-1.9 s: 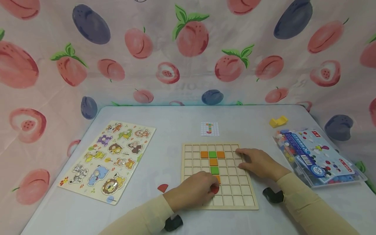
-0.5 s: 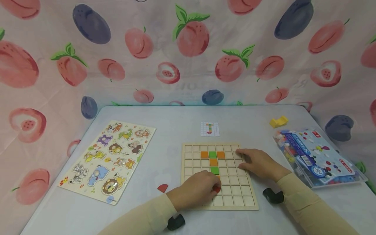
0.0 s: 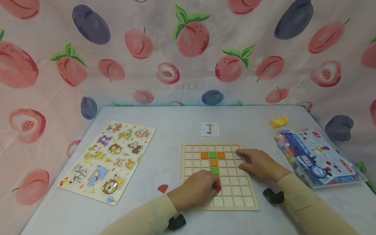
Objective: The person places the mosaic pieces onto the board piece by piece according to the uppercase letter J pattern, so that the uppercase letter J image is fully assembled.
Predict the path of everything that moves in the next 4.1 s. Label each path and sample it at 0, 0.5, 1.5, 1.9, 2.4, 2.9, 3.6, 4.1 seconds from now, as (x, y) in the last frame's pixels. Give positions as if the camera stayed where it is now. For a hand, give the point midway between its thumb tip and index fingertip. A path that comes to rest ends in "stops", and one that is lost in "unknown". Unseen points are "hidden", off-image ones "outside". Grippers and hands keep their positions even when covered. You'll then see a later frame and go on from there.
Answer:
left hand: (218, 190) (217, 189) (206, 183) (194, 177) (177, 178) (168, 183) (168, 188) (169, 187)

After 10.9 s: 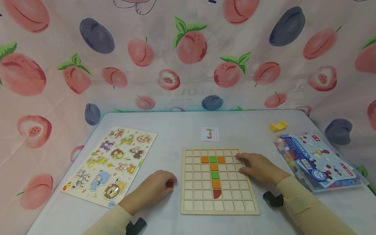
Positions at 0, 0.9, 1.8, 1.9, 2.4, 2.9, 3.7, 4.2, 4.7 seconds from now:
red quarter-circle mosaic piece: (170, 185) (181, 186) (192, 192) (193, 192) (195, 193) (196, 192) (199, 193) (201, 192) (203, 192)
left hand: (176, 187) (186, 188) (198, 195) (198, 195) (201, 195) (202, 195) (204, 196) (207, 195) (209, 194)

